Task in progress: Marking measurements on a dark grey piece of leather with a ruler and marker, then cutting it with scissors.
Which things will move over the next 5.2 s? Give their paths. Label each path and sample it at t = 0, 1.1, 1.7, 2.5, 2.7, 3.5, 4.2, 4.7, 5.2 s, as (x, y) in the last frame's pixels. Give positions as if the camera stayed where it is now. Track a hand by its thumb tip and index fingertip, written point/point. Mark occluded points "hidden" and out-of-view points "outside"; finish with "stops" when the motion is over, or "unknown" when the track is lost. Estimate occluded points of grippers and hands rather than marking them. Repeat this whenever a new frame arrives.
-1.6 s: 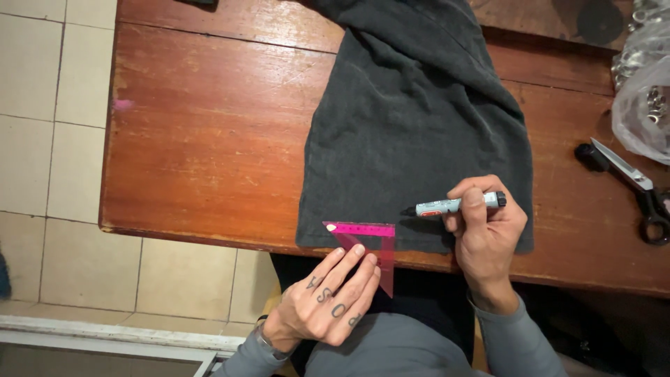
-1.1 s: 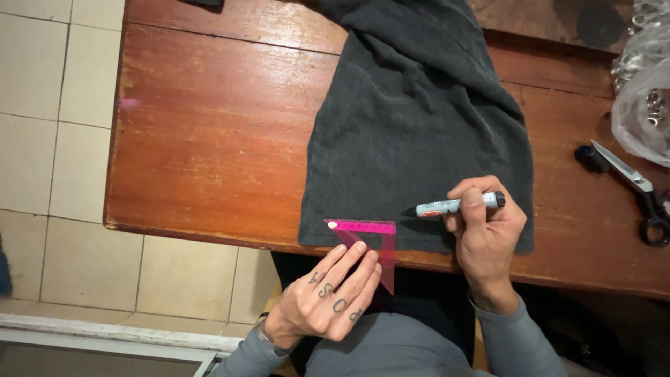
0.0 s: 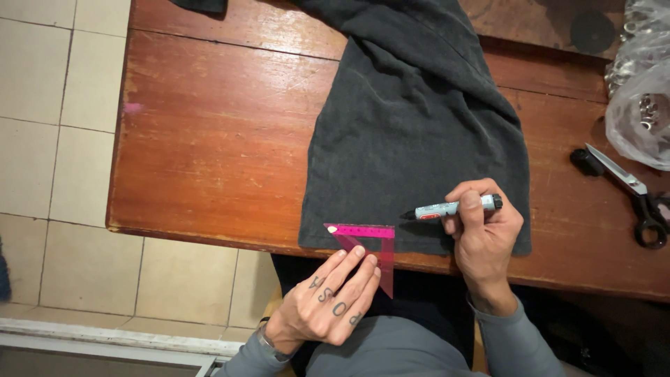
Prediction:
pink triangle ruler: (372, 246) (364, 249) (364, 250) (338, 246) stops
marker pen: (453, 208) (402, 216) (397, 216) (427, 207) stops
left hand: (364, 282)/(373, 267) (360, 286)/(367, 270) (358, 290)/(367, 271) (330, 283)/(339, 267) stops
right hand: (469, 190)/(451, 199) (401, 203)/(399, 207) (398, 204)/(397, 207) (442, 187)/(426, 200) stops

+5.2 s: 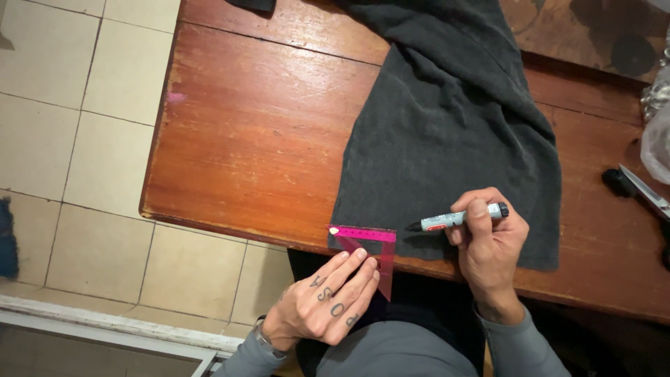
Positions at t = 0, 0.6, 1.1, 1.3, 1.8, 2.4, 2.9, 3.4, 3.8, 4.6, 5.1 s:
dark grey garment: (453, 117) (453, 117) (453, 117) (453, 117) (449, 126) (461, 119) (445, 91) (502, 70) (469, 111) (445, 131) (487, 121)
pink triangle ruler: (372, 249) (371, 248) (369, 251) (369, 250) (279, 185) (281, 197) (281, 197) (281, 197) (281, 197) (281, 197) (294, 191)
marker pen: (459, 218) (409, 215) (405, 219) (429, 227) (439, 234) (478, 236) outside outside (627, 298) (527, 228) outside
left hand: (362, 285)/(372, 271) (363, 289)/(371, 272) (361, 289)/(370, 271) (362, 292)/(372, 274) (287, 214)/(291, 198) (388, 231)/(376, 226) (418, 158)/(410, 144) (446, 143)/(452, 125) (369, 235)/(381, 199) (432, 262)/(442, 222) (296, 223)/(287, 182)
right hand: (477, 198)/(457, 210) (409, 207)/(407, 210) (399, 209)/(400, 209) (443, 222)/(442, 212) (409, 258)/(406, 241) (419, 249)/(429, 239) (621, 217)/(658, 227) outside (576, 275)/(578, 266) (488, 261)/(498, 243) (662, 330)/(624, 323)

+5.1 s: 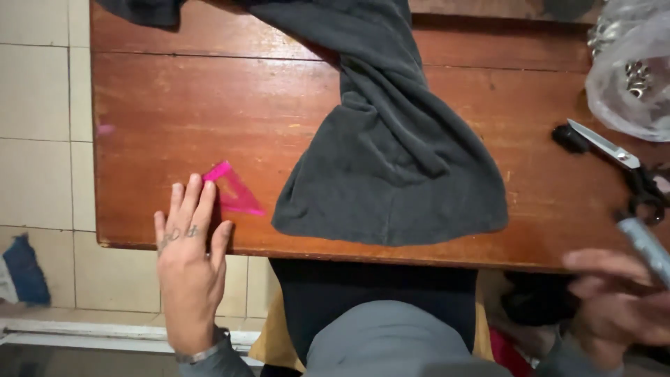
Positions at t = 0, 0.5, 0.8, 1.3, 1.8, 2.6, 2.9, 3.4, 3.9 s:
pink triangle ruler: (227, 191) (248, 169) stops
marker pen: (647, 249) outside outside (633, 264) (637, 270) (551, 293) outside outside outside
black marker cap: (569, 138) (569, 138) (569, 138) (569, 138) (564, 179) hidden hidden hidden hidden
black-handled scissors: (628, 163) (628, 163) (628, 163) (628, 163) (628, 163) (628, 163) (628, 163) (637, 154) (645, 154)
left hand: (227, 220)/(206, 182) (301, 231)/(298, 219) (230, 240)/(229, 227) (572, 191)/(626, 160) (574, 181)/(594, 163) (526, 260)/(521, 269) (497, 232)/(492, 180) (318, 234)/(308, 223) (400, 236)/(407, 229)
right hand: (625, 268)/(593, 267) outside outside (621, 266)/(652, 255) (649, 262)/outside (528, 296)/(564, 291) outside outside (666, 195)/outside

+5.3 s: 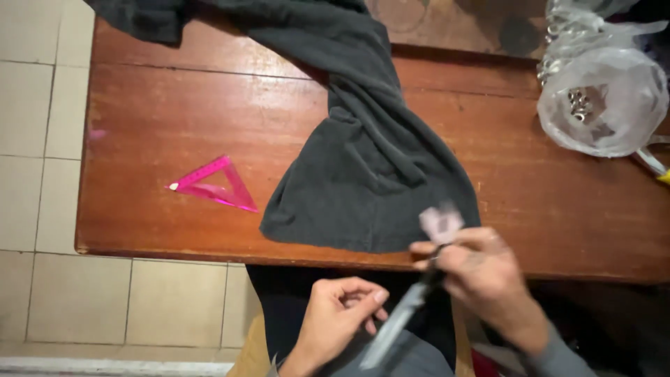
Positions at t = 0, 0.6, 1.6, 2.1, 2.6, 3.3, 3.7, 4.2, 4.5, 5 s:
dark grey garment: (368, 110) (353, 104) (379, 109) (381, 110) (381, 113) (389, 112) (370, 108) stops
black-handled scissors: (416, 293) (427, 308) hidden hidden hidden (535, 233) (460, 245) stops
left hand: (379, 295)/(384, 296) (359, 254)/(382, 255) (387, 241)/(383, 242) (391, 245)/(381, 236) (395, 246)/(385, 236) (366, 247)/(367, 242) (347, 243)/(351, 229) (363, 250)/(370, 252) (367, 250)/(373, 259) (369, 251)/(375, 259)
right hand: (442, 258)/(447, 252) (391, 267)/(405, 265) unknown

